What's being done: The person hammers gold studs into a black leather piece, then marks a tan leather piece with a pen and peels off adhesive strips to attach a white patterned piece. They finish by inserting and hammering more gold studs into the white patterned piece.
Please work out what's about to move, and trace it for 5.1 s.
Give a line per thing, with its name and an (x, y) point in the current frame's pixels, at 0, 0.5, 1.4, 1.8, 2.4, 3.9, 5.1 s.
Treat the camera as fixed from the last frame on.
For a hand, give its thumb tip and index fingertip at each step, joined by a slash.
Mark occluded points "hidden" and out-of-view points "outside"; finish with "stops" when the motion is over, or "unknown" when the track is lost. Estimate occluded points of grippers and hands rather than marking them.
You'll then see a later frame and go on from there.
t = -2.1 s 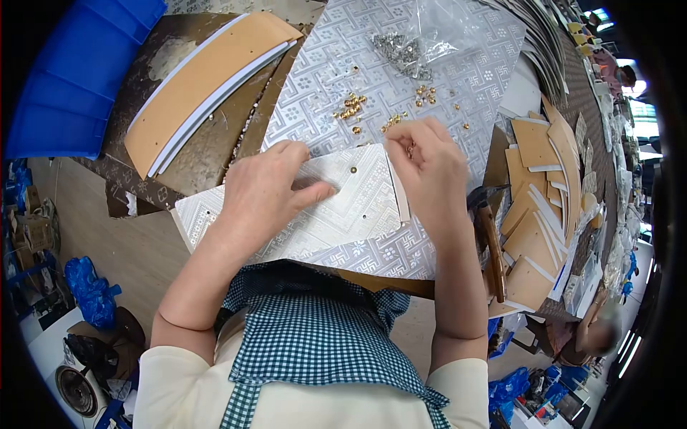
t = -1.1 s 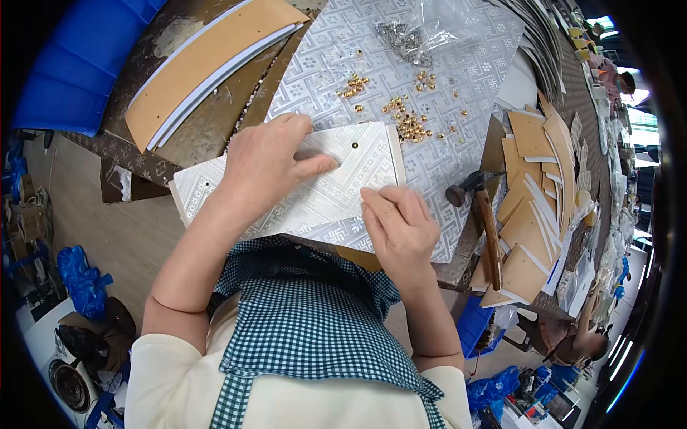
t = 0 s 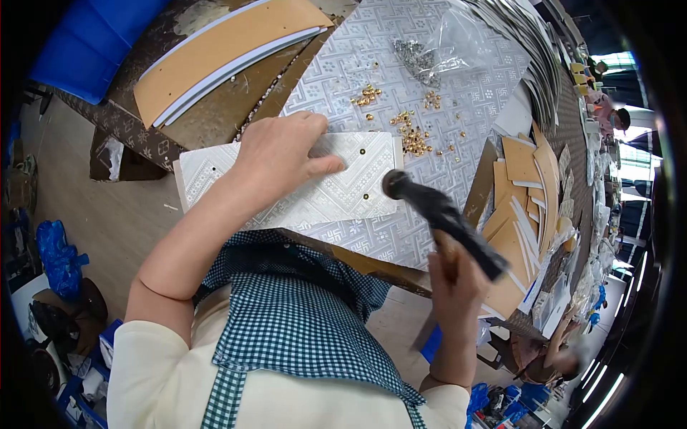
white patterned leather panel: (294, 189) (296, 188) (350, 184) (327, 219) (302, 234) (275, 253) (278, 249)
hammer with wooden handle: (444, 242) (435, 246) (465, 233) stops
small gold stud: (365, 196) (365, 196) (276, 126) hidden hidden hidden hidden
left hand: (336, 170)/(312, 140) (339, 170)/(313, 142) (318, 287)/(320, 277) (357, 214)/(342, 184) (331, 228)/(310, 207) (326, 246)/(297, 222) (324, 246)/(307, 215)
right hand: (438, 260)/(450, 249) (427, 267)/(436, 260) (423, 236)/(419, 214) (402, 243)/(398, 225) (400, 157)/(403, 154) (370, 206)/(374, 200) (379, 202)/(384, 200)

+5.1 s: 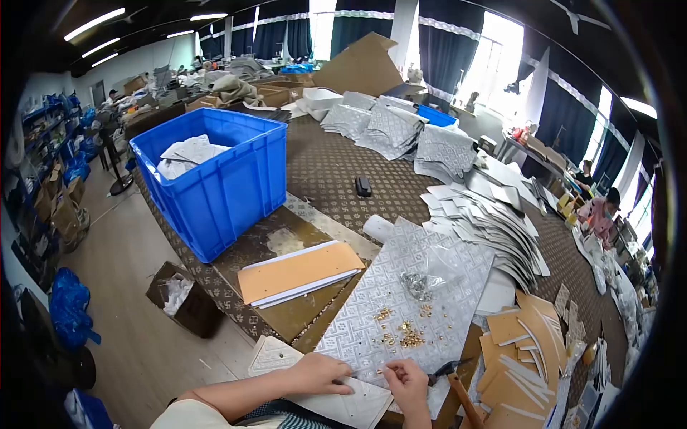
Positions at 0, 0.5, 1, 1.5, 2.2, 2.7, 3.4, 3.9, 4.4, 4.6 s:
white patterned leather panel: (320, 394) (326, 392) (332, 403) (339, 376) (341, 374) (341, 374) (332, 377) stops
small gold stud: hidden hidden (284, 372) (295, 346) stops
left hand: (351, 393)/(341, 378) (358, 386)/(340, 376) (352, 396)/(352, 384) (361, 366)/(359, 354) stops
right hand: (386, 370)/(390, 369) (397, 396)/(397, 398) (393, 407)/(403, 416) (398, 377)/(408, 389) (400, 375)/(407, 382) (401, 349)/(402, 345) (391, 366)/(393, 362) (382, 372)/(388, 370) stops

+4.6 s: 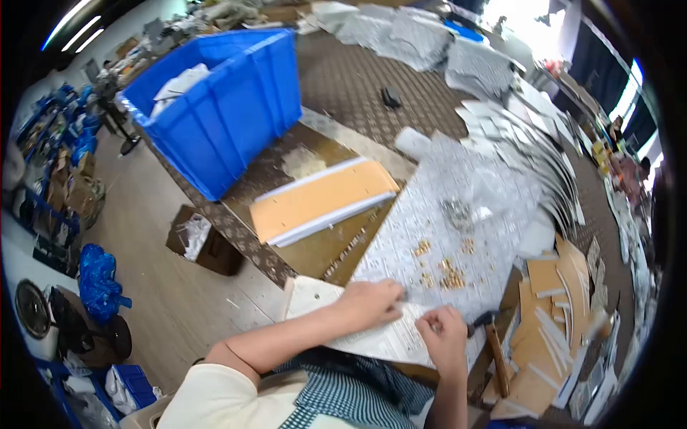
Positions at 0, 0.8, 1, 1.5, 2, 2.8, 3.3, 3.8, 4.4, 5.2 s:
white patterned leather panel: (360, 330) (369, 328) (367, 328) (368, 327) (367, 327) (368, 327) (365, 328) (365, 328) (364, 341) (333, 303)
hammer with wooden handle: (495, 345) (495, 345) (495, 345) (495, 345) (495, 345) (487, 344) (445, 341) (447, 341) (492, 329) (492, 329)
small gold stud: hidden (418, 317) (417, 317) (417, 318) (417, 316) (416, 317) hidden hidden (407, 336) (351, 274)
left hand: (400, 315)/(395, 299) (395, 314)/(391, 299) (395, 314)/(392, 299) (395, 315)/(390, 300) (395, 314)/(391, 299) (395, 314)/(392, 299) (395, 313)/(391, 299) (396, 314)/(390, 300) (387, 330)/(384, 317) (329, 281)/(321, 271)
right hand: (422, 323)/(427, 322) (420, 317)/(426, 314) (421, 317)/(427, 315) (418, 320)/(424, 319) (420, 317)/(425, 316) (479, 359)/(492, 352) (439, 356)/(447, 352) (443, 359)/(451, 355) (480, 335)/(483, 331) (424, 312)/(427, 309)

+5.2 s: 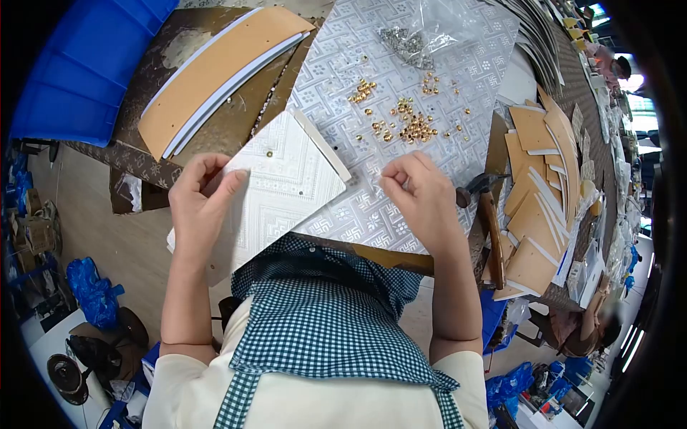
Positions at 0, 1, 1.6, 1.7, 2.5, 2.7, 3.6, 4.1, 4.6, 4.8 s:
white patterned leather panel: (258, 202) (280, 189) (316, 191) (317, 190) (321, 187) (320, 187) (316, 190) stops
small gold stud: (269, 153) (296, 142) (365, 149) stops
left hand: (242, 174)/(229, 164) (266, 159)/(253, 148) (340, 171)/(320, 139) stops
right hand: (387, 181)/(391, 176) (388, 194)/(387, 189) (403, 187)/(422, 202) (402, 186)/(421, 201) (437, 172)/(443, 167) (444, 153)/(447, 147) (394, 191)/(404, 186) (384, 194)/(386, 190) (487, 235)/(500, 234) (484, 244)/(496, 240)

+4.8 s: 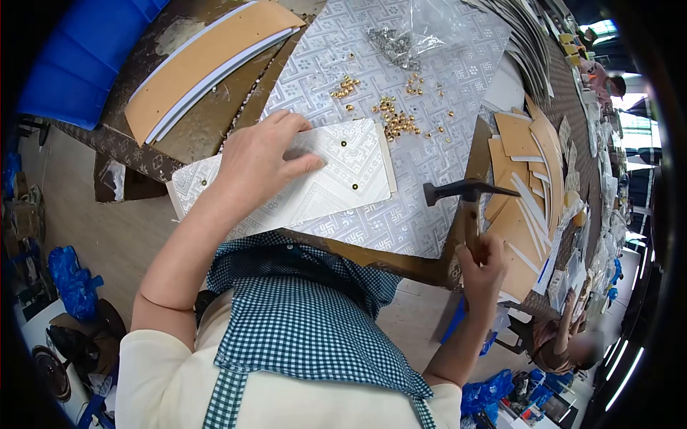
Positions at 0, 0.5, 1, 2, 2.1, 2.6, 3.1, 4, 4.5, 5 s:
hammer with wooden handle: (471, 220) (404, 224) (405, 231) (462, 208) stops
silver-white patterned panel with tan back: (206, 62) (206, 62) (206, 62) (206, 62) (206, 62) (224, 46) (195, 47) (276, 241) (281, 253) (281, 257)
right hand: (462, 246)/(475, 242) (407, 246)/(417, 235) (401, 253)/(416, 246) (446, 239)/(449, 232) (445, 239)/(447, 233) (444, 235)/(447, 229) (445, 240)/(459, 227) (436, 195)/(436, 183) (375, 138)/(377, 135) (358, 192)/(361, 183)

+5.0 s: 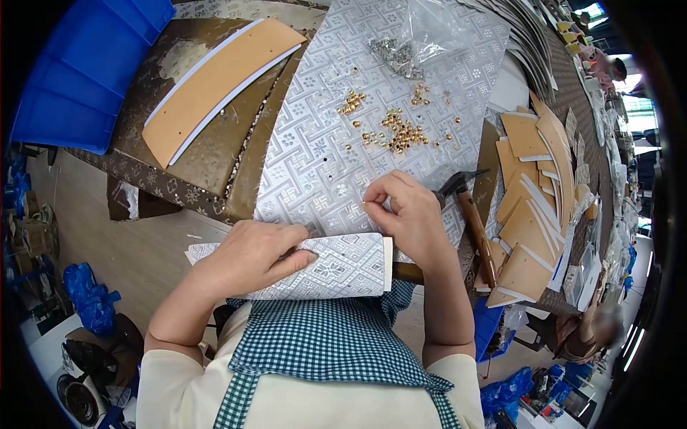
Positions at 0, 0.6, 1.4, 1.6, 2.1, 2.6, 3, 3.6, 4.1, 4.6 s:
silver-white patterned panel with tan back: (298, 272) (308, 234) (309, 230) (312, 230) (307, 234) stops
left hand: (311, 259)/(296, 248) (337, 211)/(328, 190) (337, 207)/(330, 185) stops
right hand: (370, 207)/(373, 197) (393, 215)/(414, 228) (393, 211)/(413, 225) (407, 205)/(418, 204) (393, 137)/(391, 130) (411, 115)/(410, 113) (401, 112)/(406, 116) (378, 198)/(379, 198) (394, 213)/(391, 204) (462, 243)/(477, 237)

